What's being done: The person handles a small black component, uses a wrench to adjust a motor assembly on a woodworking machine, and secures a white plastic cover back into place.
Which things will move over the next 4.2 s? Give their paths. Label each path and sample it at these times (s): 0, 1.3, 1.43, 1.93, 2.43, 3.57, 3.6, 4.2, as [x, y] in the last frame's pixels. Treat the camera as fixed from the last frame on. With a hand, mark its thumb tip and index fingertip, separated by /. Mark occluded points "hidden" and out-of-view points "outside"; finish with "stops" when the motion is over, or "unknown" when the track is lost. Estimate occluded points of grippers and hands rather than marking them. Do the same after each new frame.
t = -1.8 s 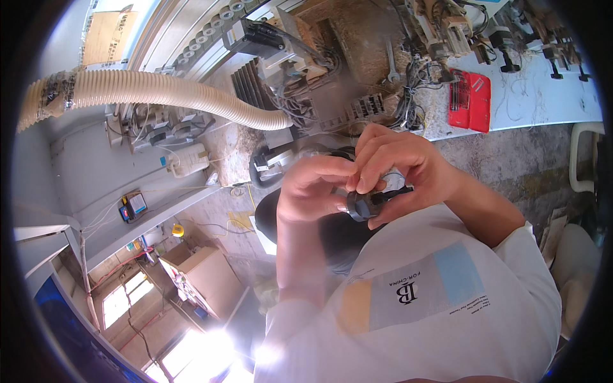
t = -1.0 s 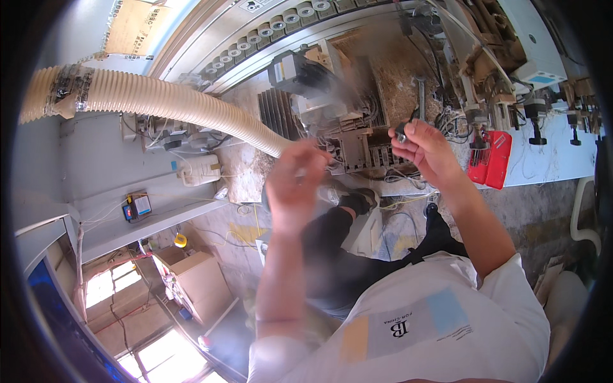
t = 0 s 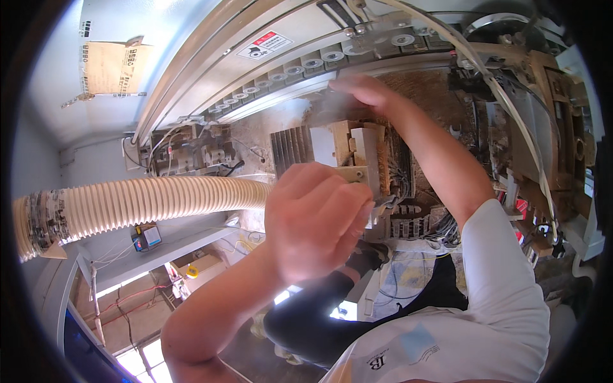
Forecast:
left hand: [363, 199]/[361, 197] [360, 201]/[361, 196] [359, 201]/[360, 196] [357, 201]/[359, 195] [359, 199]/[361, 193] [347, 107]/[334, 102] [347, 106]/[334, 102] [342, 104]/[333, 101]
right hand: [332, 84]/[330, 88] [324, 92]/[325, 97] [323, 94]/[325, 99] [321, 95]/[321, 102] [325, 88]/[321, 96] [336, 85]/[337, 94] stops

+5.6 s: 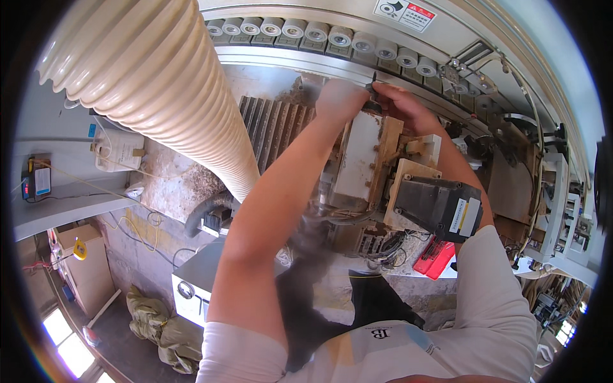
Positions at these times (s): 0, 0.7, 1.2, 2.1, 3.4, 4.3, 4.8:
black collet nut with router bit: [372, 91] [371, 92] [378, 88] hidden [335, 112] [354, 110] [440, 146]
left hand: [366, 96]/[360, 96] [364, 97]/[362, 94] [370, 97]/[367, 94] [329, 72]/[330, 71] [357, 141]/[366, 125] [357, 143]/[368, 125] [356, 136]/[363, 117]
right hand: [376, 84]/[379, 93] [374, 79]/[367, 90] [381, 73]/[369, 82] [414, 137]/[406, 134] [334, 102]/[334, 109] [356, 119]/[354, 104] [432, 155]/[444, 140]

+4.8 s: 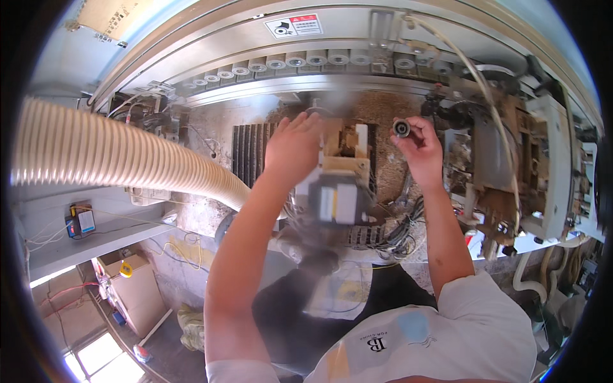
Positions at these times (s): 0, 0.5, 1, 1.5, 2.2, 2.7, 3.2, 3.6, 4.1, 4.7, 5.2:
black collet nut with router bit: [401, 128] [439, 339] [369, 319] [358, 357] [382, 325] [389, 307] [383, 303] [382, 286] [388, 253] [389, 250] [406, 271]
left hand: [314, 141]/[319, 122] [205, 257]/[230, 233] [369, 341]/[365, 304] [355, 366]/[359, 349] [370, 332]/[378, 313] [377, 318]/[384, 295] [374, 317]/[378, 291] [374, 309]/[374, 272] [388, 289]/[385, 254] [404, 273]/[399, 242] [402, 292]/[403, 255]
right hand: [394, 139]/[405, 121] [410, 342]/[454, 346] [377, 310]/[375, 323] [406, 348]/[427, 353] [398, 331]/[403, 336] [407, 314]/[415, 313] [402, 307]/[407, 295] [444, 267]/[430, 245] [466, 212]/[440, 221] [446, 238]/[409, 231] [413, 280]/[411, 252]

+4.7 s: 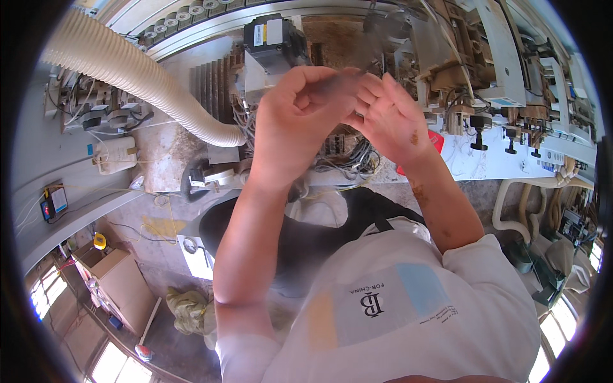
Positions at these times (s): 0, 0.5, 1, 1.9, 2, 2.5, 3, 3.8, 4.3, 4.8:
black collet nut with router bit: [330, 88] [356, 110] [342, 124] [337, 126] [336, 126] [330, 123] [331, 49] [265, 25] stops
left hand: [351, 102]/[339, 77] [355, 125]/[346, 91] [338, 135]/[330, 113] [331, 142]/[324, 115] [332, 142]/[324, 115] [327, 134]/[308, 104] [300, 138]/[294, 127] [280, 161]/[273, 161] [260, 141]/[250, 127] [259, 33]/[259, 28]
right hand: [388, 75]/[348, 72] [369, 126]/[357, 96] [359, 121]/[342, 110] [351, 123]/[341, 113] [351, 123]/[339, 114] [343, 137]/[333, 109] [344, 47]/[333, 41] [269, 20]/[262, 22] stops

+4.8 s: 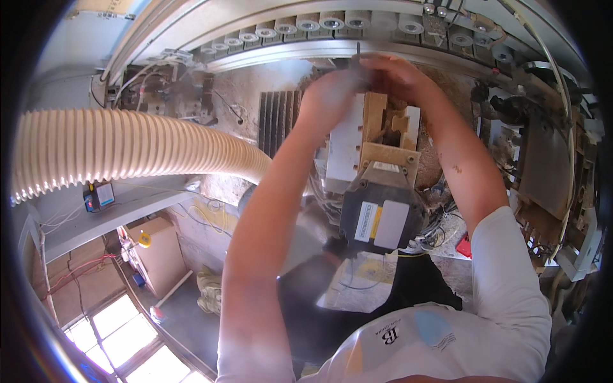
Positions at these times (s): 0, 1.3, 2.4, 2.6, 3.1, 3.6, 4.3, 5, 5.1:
right hand: [366, 62]/[354, 59] [364, 56]/[363, 58] [387, 46]/[373, 54] [395, 48]/[378, 55] [416, 65]/[394, 50] [402, 49]/[384, 50] [396, 52]/[375, 56] [394, 49]/[377, 55] [398, 47]/[383, 52]

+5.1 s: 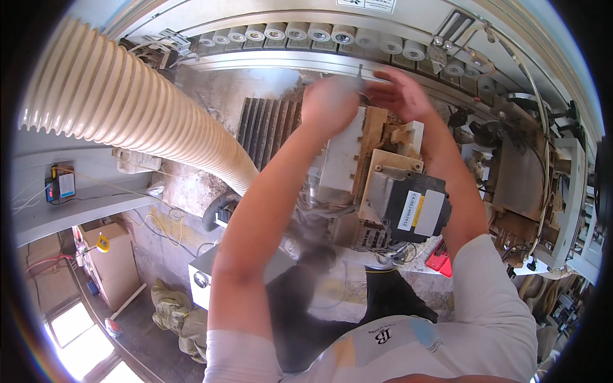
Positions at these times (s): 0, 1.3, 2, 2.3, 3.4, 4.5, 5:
large steel open-end wrench: hidden hidden [416, 185] [416, 185] hidden [436, 201] [430, 148]
slim silver open-end wrench: hidden hidden hidden hidden [272, 315] [176, 293] [303, 111]
left hand: [353, 95]/[357, 92] [357, 96]/[362, 92] [250, 199]/[255, 197] [215, 284]/[219, 282] [266, 322]/[267, 320] [193, 293]/[207, 290] [280, 127]/[286, 117]
right hand: [397, 69]/[379, 72] [398, 78]/[381, 75] [444, 199]/[434, 195] [415, 199]/[415, 198] [431, 168]/[433, 174] [432, 185]/[428, 185] [425, 169]/[423, 178]

